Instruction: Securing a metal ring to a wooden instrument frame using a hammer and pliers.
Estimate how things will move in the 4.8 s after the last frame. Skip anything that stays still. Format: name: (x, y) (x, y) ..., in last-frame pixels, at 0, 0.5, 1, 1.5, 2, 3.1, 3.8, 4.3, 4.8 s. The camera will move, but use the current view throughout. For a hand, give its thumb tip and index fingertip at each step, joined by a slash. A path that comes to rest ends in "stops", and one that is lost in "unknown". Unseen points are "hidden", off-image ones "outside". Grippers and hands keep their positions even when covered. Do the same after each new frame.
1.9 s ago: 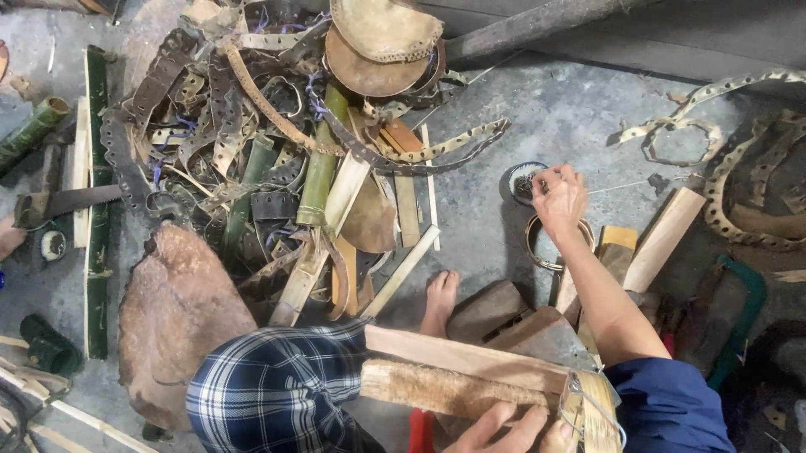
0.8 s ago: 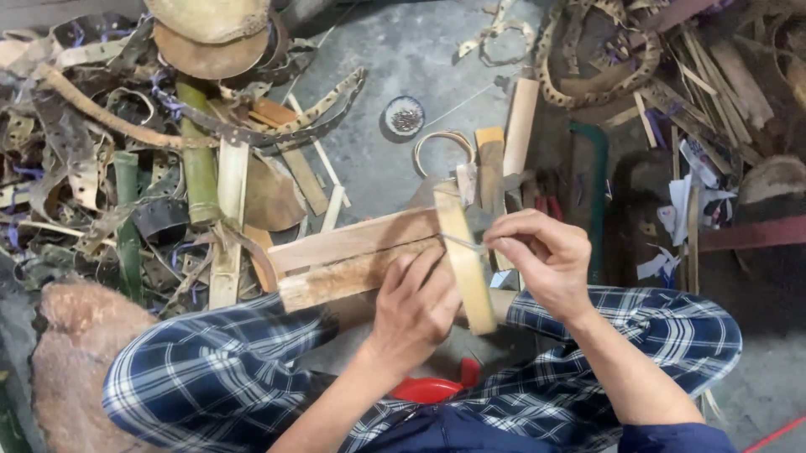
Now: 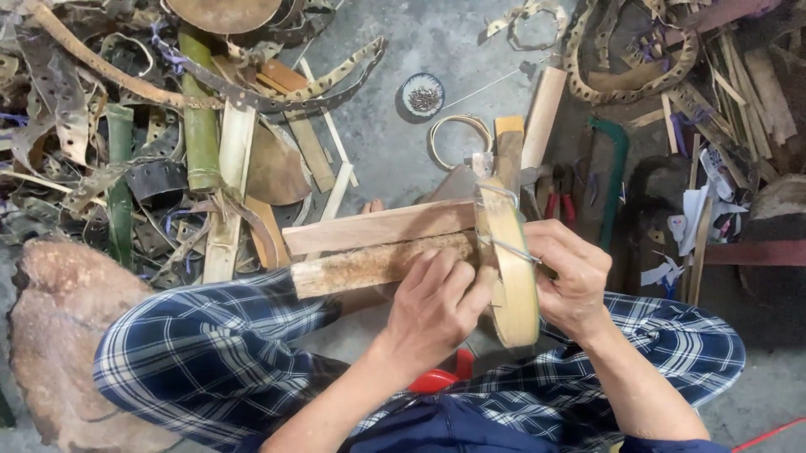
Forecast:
wooden slats with bamboo ring: (422, 245) (416, 242) (418, 240) (417, 239) (414, 240) (422, 242) (434, 244) (414, 254) (407, 252)
claw hammer: hidden hidden hidden hidden hidden (556, 232) (556, 232) (566, 222) outside
left hand: (476, 273)/(491, 268) (478, 275)/(492, 265) (477, 274)/(495, 262) (497, 269)/(489, 269) (485, 264)/(486, 240) (485, 279)/(484, 250) (501, 291)/(499, 259) (489, 268)/(486, 286) (483, 261)/(486, 263)
right hand: (510, 245)/(507, 252) (498, 249)/(497, 250) (500, 247)/(497, 246) (490, 245)/(489, 249) (484, 254)/(497, 258) (696, 171)/(694, 150) (590, 244)/(597, 234) (564, 258)/(571, 247) outside

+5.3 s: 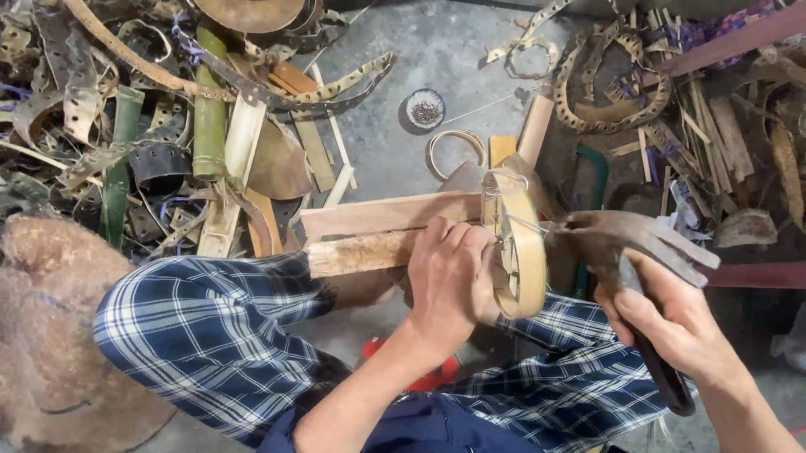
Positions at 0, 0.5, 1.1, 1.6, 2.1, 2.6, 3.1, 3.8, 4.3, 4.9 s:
claw hammer: (630, 277) (615, 268) (598, 272) (617, 273) (587, 277) (605, 274) (571, 269) (617, 269) (580, 263) (576, 254)
left hand: (492, 244)/(492, 237) (492, 245)/(493, 235) (486, 245)/(494, 236) (486, 238)/(487, 238) (489, 252)/(490, 238) (490, 249)/(494, 226) (492, 247)/(497, 220) (495, 247)/(495, 219) (498, 252)/(493, 215) (491, 251)/(492, 221)
right hand: (621, 291)/(596, 264) (634, 288)/(601, 267) (605, 289)/(587, 243) (638, 298)/(600, 248) (588, 288)/(566, 248) (619, 290)/(596, 274) (591, 290)/(570, 253) (645, 287)/(619, 244) (607, 284)/(591, 234) (597, 272)/(577, 245)

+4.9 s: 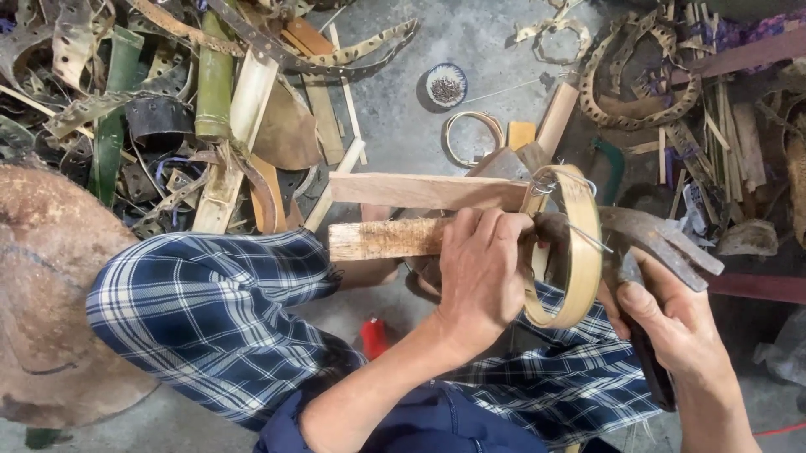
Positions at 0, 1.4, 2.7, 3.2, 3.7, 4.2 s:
wooden slats with bamboo ring: (447, 211) (449, 206) (451, 206) (447, 200) (448, 197) (490, 221)
claw hammer: (632, 271) (663, 294) (632, 272) (649, 283) (632, 282) (627, 278)
left hand: (519, 252)/(523, 220) (523, 237)/(523, 237) (517, 258)/(541, 227) (505, 234)/(548, 218) (505, 236)/(535, 213) (491, 233)/(511, 165)
right hand: (626, 284)/(602, 252) (664, 307)/(633, 268) (633, 283)/(610, 251) (647, 293)/(620, 273) (632, 296)/(602, 276) (621, 292)/(601, 261)

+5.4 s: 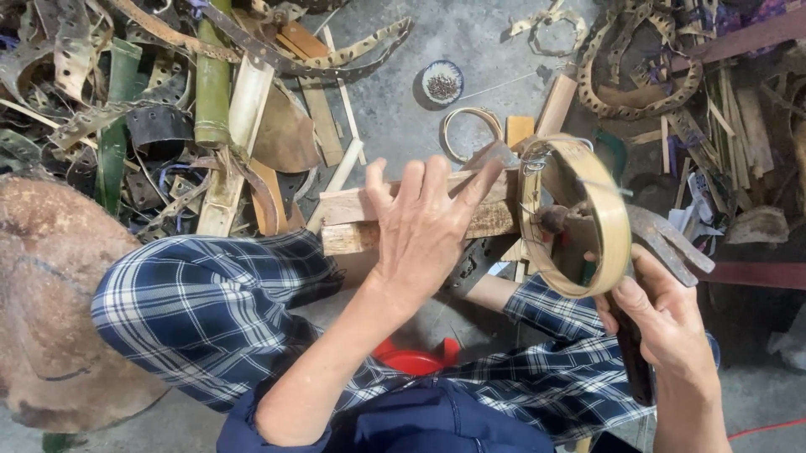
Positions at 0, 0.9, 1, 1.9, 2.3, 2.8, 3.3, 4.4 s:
wooden slats with bamboo ring: (485, 214) (486, 207) (484, 205) (439, 202) (430, 204) stops
claw hammer: (626, 267) (628, 266) (633, 275) (626, 269) (622, 277) (621, 276) (650, 277) (679, 268)
left hand: (456, 188)/(500, 148) (463, 189)/(481, 157) (455, 192)/(479, 154) (484, 223)/(539, 204) (492, 219)/(538, 204) (523, 229)/(531, 212) (517, 224)/(514, 208) (520, 241)/(520, 213)
right hand: (618, 276)/(598, 255) (626, 282)/(600, 254) (629, 292)/(608, 253) (623, 283)/(601, 255) (606, 294)/(598, 260) (607, 293)/(597, 257) (642, 292)/(626, 236) (677, 291)/(652, 272)

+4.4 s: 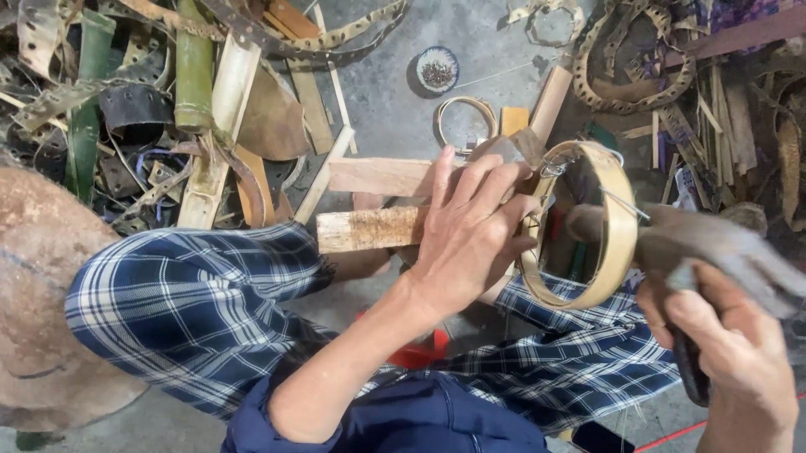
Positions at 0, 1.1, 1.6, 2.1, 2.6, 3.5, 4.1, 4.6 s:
wooden slats with bamboo ring: (435, 199) (432, 201) (432, 203) (426, 200) (426, 202) (485, 133) (424, 193) (459, 336)
claw hammer: (680, 271) (670, 270) (628, 260) (662, 257) (631, 263) (633, 266) (546, 191) (540, 199)
left hand: (525, 238)/(527, 210) (522, 239)/(527, 206) (520, 231)/(526, 201) (525, 240)/(540, 179) (531, 243)/(540, 181) (520, 223)/(540, 139) (414, 163)/(452, 108) (483, 369)/(507, 243)
right hand: (678, 293)/(653, 273) (675, 300)/(651, 270) (621, 280)/(611, 275) (664, 286)/(644, 272) (621, 282)/(612, 273) (595, 237)/(588, 220) (525, 193)/(528, 181) (524, 193)/(526, 190)

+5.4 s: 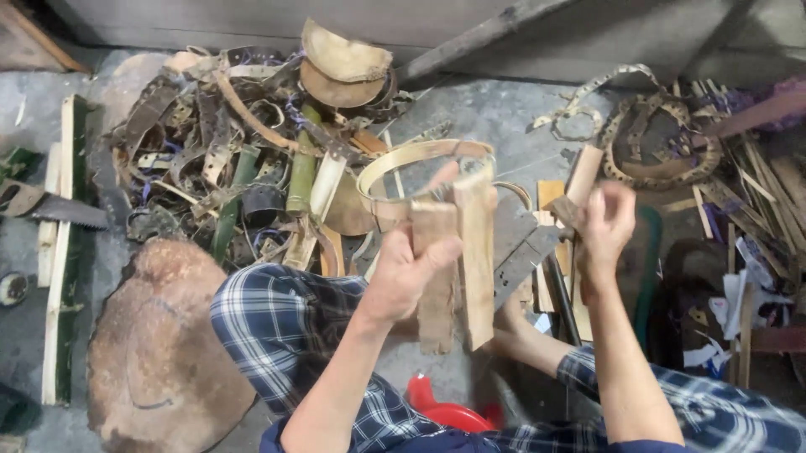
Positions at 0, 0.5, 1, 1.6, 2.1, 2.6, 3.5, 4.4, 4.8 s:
wooden slats with bamboo ring: (451, 233) (498, 255) (506, 268) (500, 262) (509, 253) (520, 281) (530, 245) (520, 233) (534, 224)
left hand: (460, 244)/(463, 211) (514, 300)/(473, 293) (507, 314)/(493, 294) (491, 276)/(494, 267) (510, 290)/(503, 251) (512, 333)/(519, 298) (533, 249)/(536, 232) (534, 275)/(536, 256) (549, 276)/(534, 233)
right hand: (590, 196)/(596, 190) (527, 279)/(540, 226) (531, 317)/(535, 260) (520, 295)/(526, 260) (541, 279)/(537, 249) (633, 249)/(563, 238) (568, 131)/(550, 163) (630, 130)/(615, 103) (523, 273)/(546, 224)

